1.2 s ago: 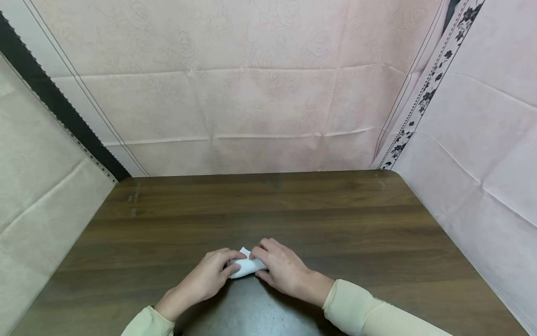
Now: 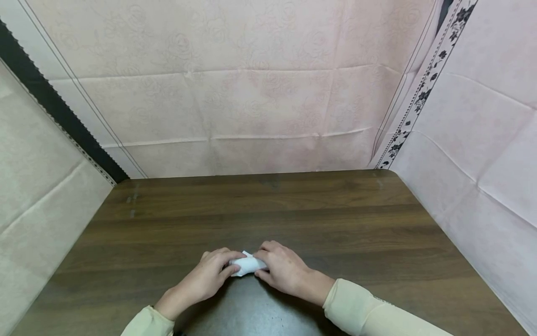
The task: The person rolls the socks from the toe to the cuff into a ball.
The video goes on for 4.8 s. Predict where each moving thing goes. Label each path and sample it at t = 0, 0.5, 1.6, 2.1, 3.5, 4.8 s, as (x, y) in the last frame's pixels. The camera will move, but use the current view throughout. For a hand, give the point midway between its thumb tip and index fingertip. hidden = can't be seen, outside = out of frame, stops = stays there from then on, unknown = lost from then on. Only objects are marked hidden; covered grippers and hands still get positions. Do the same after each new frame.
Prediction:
white socks: (248, 265) (248, 264) (247, 263) (249, 262) (251, 245) (256, 236)
left hand: (242, 264) (242, 261) (244, 265) (244, 262) (239, 242) (238, 234)
right hand: (252, 266) (253, 265) (252, 264) (252, 264) (251, 255) (258, 246)

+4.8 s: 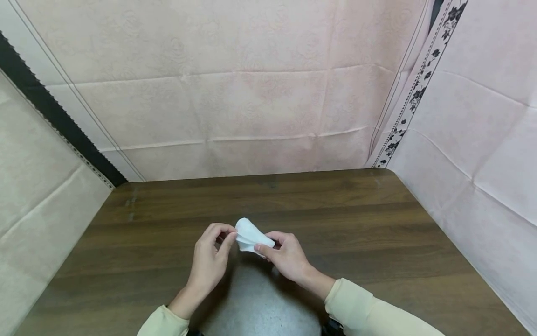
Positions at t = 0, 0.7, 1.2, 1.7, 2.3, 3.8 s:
white socks: (253, 236) (253, 237) (253, 235) (251, 241) (250, 250) (248, 255)
left hand: (235, 234) (237, 239) (238, 233) (240, 237) (240, 243) (240, 248)

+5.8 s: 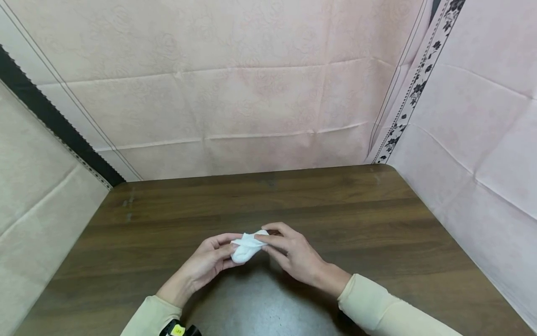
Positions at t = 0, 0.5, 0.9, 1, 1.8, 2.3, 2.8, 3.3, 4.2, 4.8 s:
white socks: (249, 247) (249, 246) (250, 245) (251, 244) (255, 244) (255, 244) (256, 247) (257, 250) (260, 255) (256, 261)
left hand: (241, 242) (243, 241) (243, 240) (244, 240) (249, 240) (250, 238) (250, 242) (253, 245) (256, 252) (252, 257)
right hand: (257, 244) (260, 239) (261, 239) (262, 238) (266, 230) (267, 228) (267, 230) (268, 231) (269, 232) (265, 240)

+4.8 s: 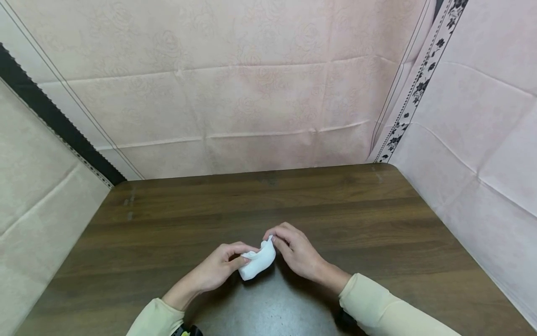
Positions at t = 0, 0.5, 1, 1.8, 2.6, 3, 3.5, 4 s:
white socks: (258, 260) (256, 260) (253, 259) (256, 268) (251, 268) (251, 264) (260, 241) (268, 231)
left hand: (254, 257) (252, 254) (244, 247) (243, 265) (243, 258) (251, 248) (249, 224) (260, 226)
right hand: (266, 240) (266, 245) (265, 256) (269, 264) (263, 267) (264, 269) (269, 247) (274, 239)

